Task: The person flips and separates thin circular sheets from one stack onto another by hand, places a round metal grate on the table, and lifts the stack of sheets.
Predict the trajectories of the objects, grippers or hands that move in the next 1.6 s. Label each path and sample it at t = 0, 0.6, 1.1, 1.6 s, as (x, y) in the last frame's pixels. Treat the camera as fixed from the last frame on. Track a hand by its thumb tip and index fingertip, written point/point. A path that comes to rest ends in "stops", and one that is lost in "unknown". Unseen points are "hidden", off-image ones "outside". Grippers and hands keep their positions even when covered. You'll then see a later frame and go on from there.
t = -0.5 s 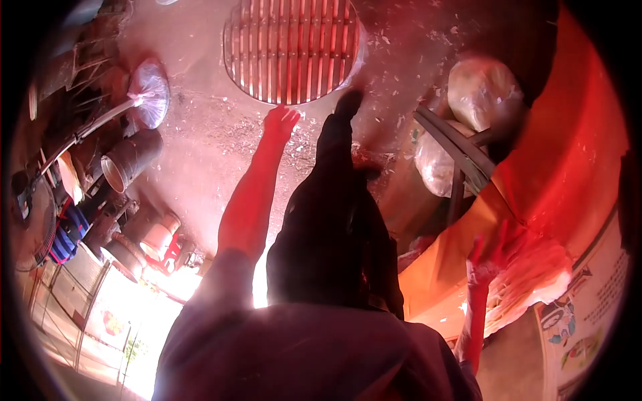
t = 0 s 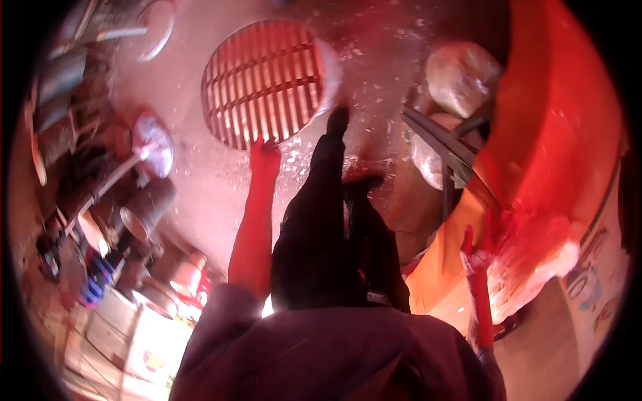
round metal grate: (264, 84) (545, 93) (573, 135) (573, 135)
left hand: (257, 137)/(262, 133) (512, 117)/(515, 99) (541, 235)/(533, 211) (534, 260)/(529, 234)
right hand: (472, 225)/(491, 210) (480, 235)/(497, 221) (513, 337)/(516, 335) (518, 294)/(514, 284)

